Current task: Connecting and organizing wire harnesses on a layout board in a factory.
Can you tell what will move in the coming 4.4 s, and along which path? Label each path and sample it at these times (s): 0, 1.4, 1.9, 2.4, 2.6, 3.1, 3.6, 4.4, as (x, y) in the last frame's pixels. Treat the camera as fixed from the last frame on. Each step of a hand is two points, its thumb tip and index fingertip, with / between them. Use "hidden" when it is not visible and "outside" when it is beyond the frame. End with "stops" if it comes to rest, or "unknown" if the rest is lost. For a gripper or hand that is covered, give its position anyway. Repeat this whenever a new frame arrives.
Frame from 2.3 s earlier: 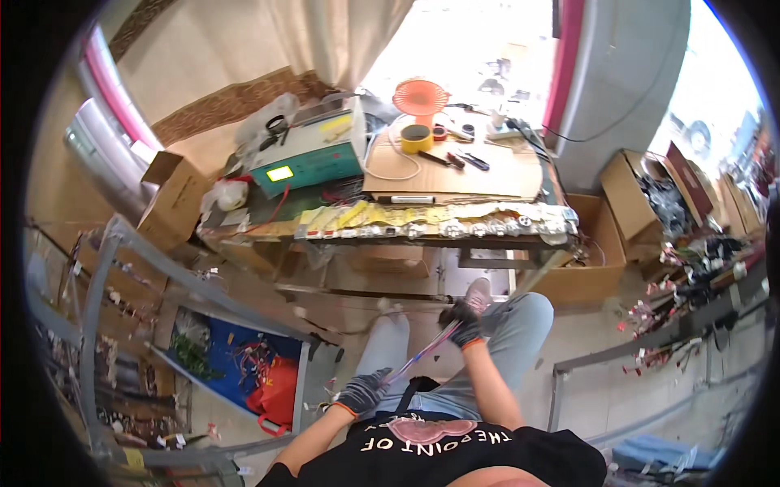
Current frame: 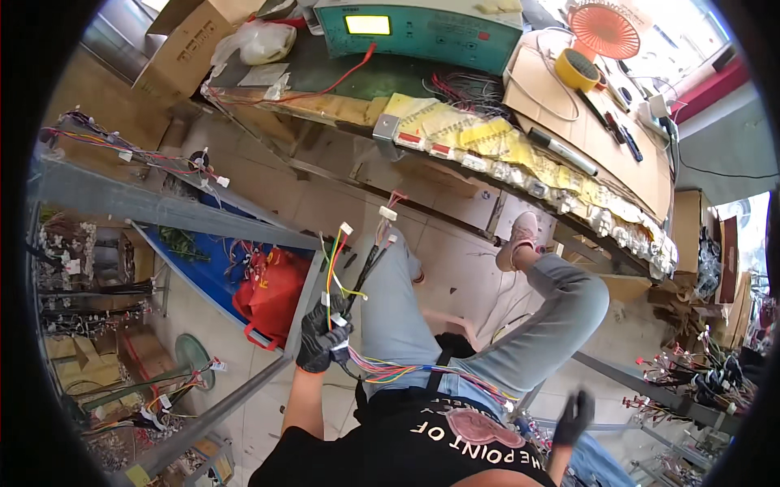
multicolored wire harness: (396, 369) (383, 322) (400, 330) (419, 311) (423, 312) (432, 307) (432, 318) (460, 298)
left hand: (342, 330)/(340, 304) (358, 295)/(366, 285) (365, 287)/(381, 284) (406, 287)/(419, 270) (411, 287)/(424, 266) (415, 279)/(424, 258) (410, 281)/(418, 263) (433, 285)/(437, 264)
right hand: (574, 395)/(578, 389) (432, 162)/(429, 167) (456, 212)/(451, 192) (466, 189)/(458, 179) (465, 182)/(462, 176) (482, 189)/(482, 180) (495, 189)/(486, 185) (502, 205)/(492, 211)

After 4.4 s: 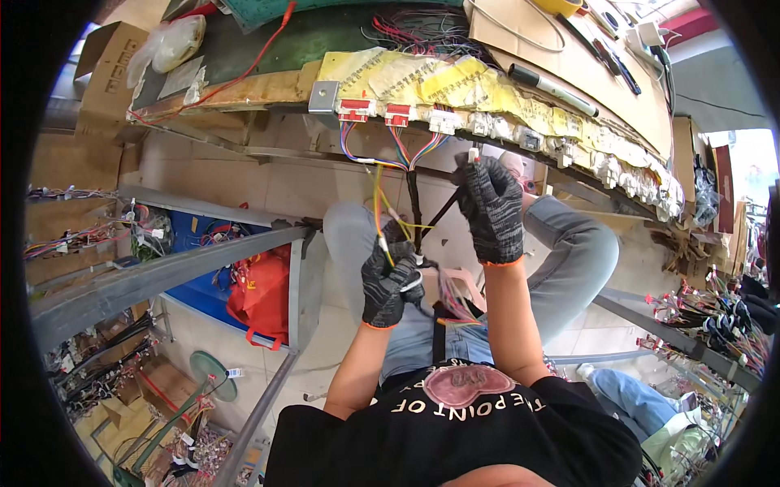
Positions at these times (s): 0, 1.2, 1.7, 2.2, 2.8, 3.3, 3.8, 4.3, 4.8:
multicolored wire harness: (441, 280) (478, 255) (484, 265) (479, 262) (498, 290) (477, 304) (508, 268) (506, 219) (491, 295)
left hand: (410, 267)/(408, 243) (440, 295)/(425, 275) (456, 264)/(425, 246) (492, 308)/(498, 307) (456, 236)/(460, 265) (436, 252)/(439, 277) (499, 326)/(516, 321) (543, 330)/(548, 321) (522, 334)/(516, 317)
right hand: (466, 165)/(455, 174) (470, 149)/(468, 152) (519, 165)/(503, 165) (522, 158)/(507, 157) (543, 212)/(542, 196) (527, 231)/(513, 226) (538, 190)/(536, 181) (544, 179)/(562, 169) (529, 330)/(519, 313)

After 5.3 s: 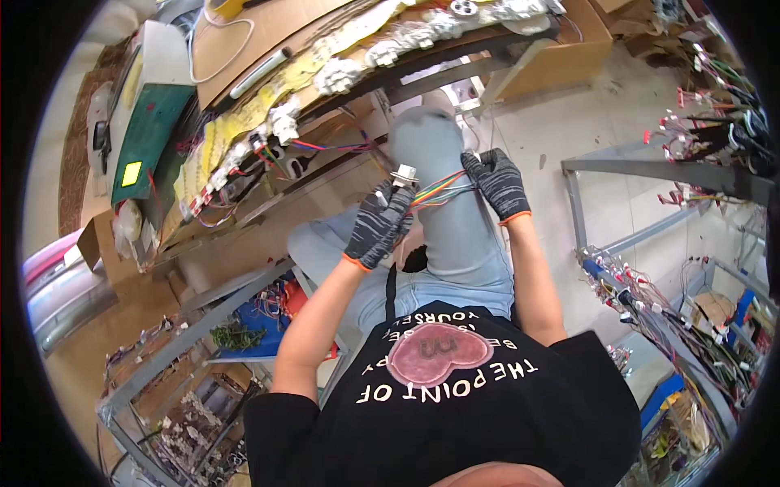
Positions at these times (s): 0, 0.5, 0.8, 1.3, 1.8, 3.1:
multicolored wire harness: (433, 192) (408, 169) (407, 157) (401, 151) (357, 176) (348, 184)
left hand: (409, 209)/(413, 191) (359, 140)/(389, 139) (381, 143)/(378, 119) (355, 111)/(382, 113) (504, 184)/(460, 128) (452, 161)/(447, 152)
right hand: (475, 159)/(488, 160) (438, 94)/(424, 102) (420, 91)/(416, 105) (424, 106)/(428, 97) (494, 189)/(490, 171) (449, 85)/(444, 88)

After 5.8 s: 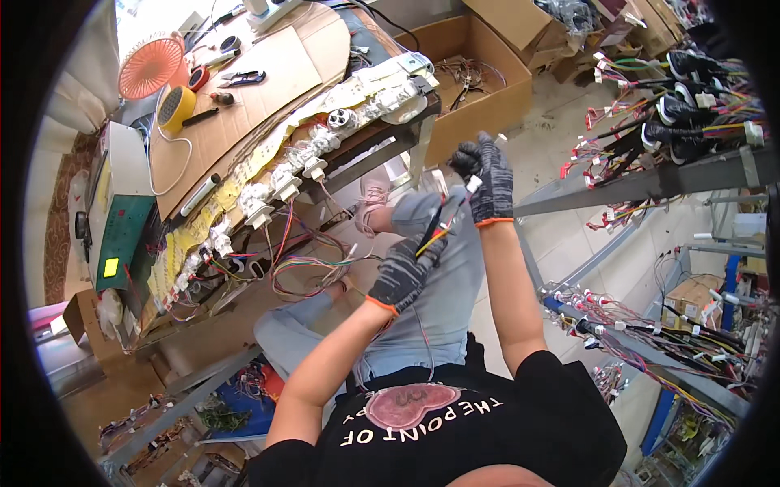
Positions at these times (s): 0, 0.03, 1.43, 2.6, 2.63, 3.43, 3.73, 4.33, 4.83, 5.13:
multicolored wire harness: (329, 268) (330, 267) (320, 255) (323, 254) (323, 253) (320, 251) (322, 254) (307, 252) (305, 255) (305, 257)
left hand: (438, 250)/(437, 240) (436, 252)/(436, 242) (421, 239)/(405, 208) (425, 233)/(427, 200) (424, 232)/(426, 198) (419, 242)/(424, 224) (397, 232)/(401, 225) (373, 220)/(364, 198) (377, 217)/(368, 189) (384, 217)/(381, 192)
right hand: (495, 135)/(474, 133) (493, 132)/(475, 130) (428, 143)/(410, 140) (394, 142)/(390, 139) (394, 140)/(391, 138) (401, 124)/(398, 129) (403, 122)/(401, 126) (360, 171)/(360, 168) (355, 163)/(364, 171) (381, 142)/(394, 107)

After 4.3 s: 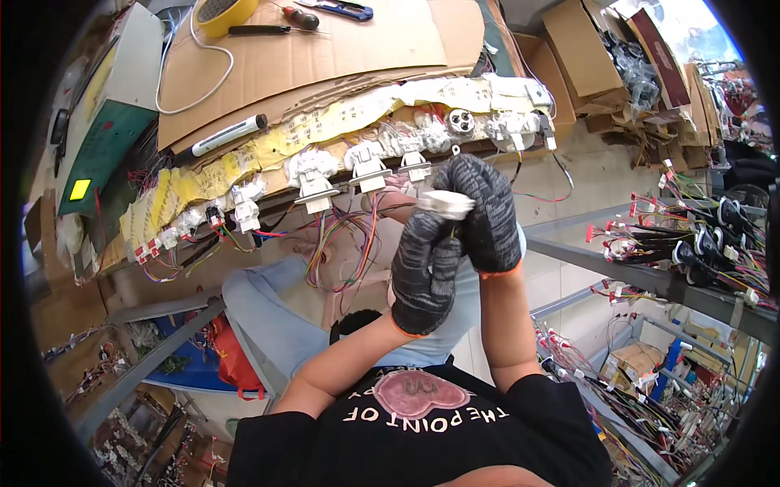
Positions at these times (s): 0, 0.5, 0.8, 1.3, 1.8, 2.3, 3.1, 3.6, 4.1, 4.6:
multicolored wire harness: (347, 243) (342, 246) (343, 250) (352, 251) (376, 245) (368, 234) (333, 239) (329, 251) (313, 256) (308, 256)
left hand: (449, 241)/(446, 214) (455, 241)/(460, 210) (458, 241)/(465, 214) (488, 247)/(489, 217) (286, 296)/(287, 277) (229, 263)/(226, 255) (235, 221)/(232, 225) (225, 237)/(216, 234) (200, 267)/(181, 263) (191, 246)/(193, 227)
right hand: (455, 185)/(451, 179) (452, 173)/(451, 182) (497, 170)/(524, 139) (487, 143)/(488, 103) (495, 114)/(501, 89) (526, 116)/(520, 80) (525, 136)/(515, 87) (503, 132)/(509, 91) (519, 125)/(525, 89) (211, 269)/(210, 253)

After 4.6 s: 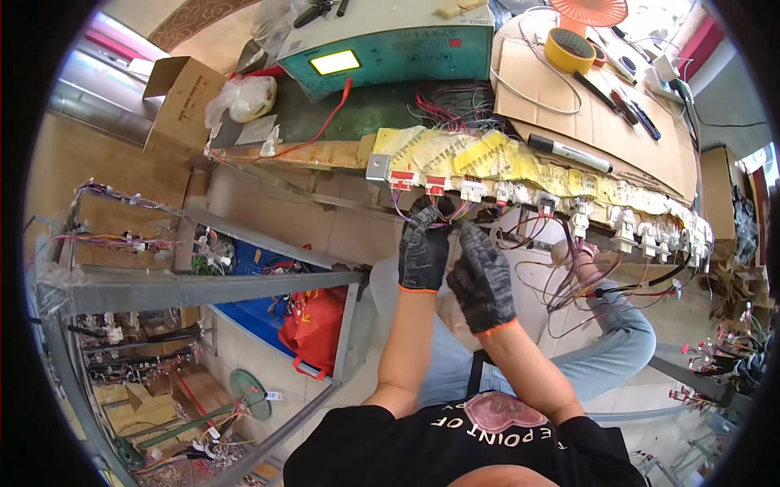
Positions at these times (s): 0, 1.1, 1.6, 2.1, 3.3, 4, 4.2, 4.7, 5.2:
multicolored wire harness: (561, 280) (558, 283) (561, 255) (571, 286) (565, 263) (492, 321) (489, 307) (552, 358) (533, 397)
black and silver marker pen: (569, 153) (569, 153) (569, 153) (623, 214) (549, 137) stops
left hand: (426, 212)/(436, 196) (442, 211)/(445, 206) (458, 211)/(439, 189) (529, 263)/(533, 244) (461, 208)/(440, 189) (375, 357)/(386, 359) (372, 349)/(359, 337) (493, 405)/(501, 375) (462, 429)/(479, 408)
right hand: (464, 246)/(461, 231) (470, 215)/(473, 215) (479, 252)/(469, 247) (577, 205)/(583, 218) (531, 249)/(536, 232) (669, 234)/(684, 217) (675, 207)/(681, 201) (702, 311)/(699, 282) (606, 358)/(605, 349)

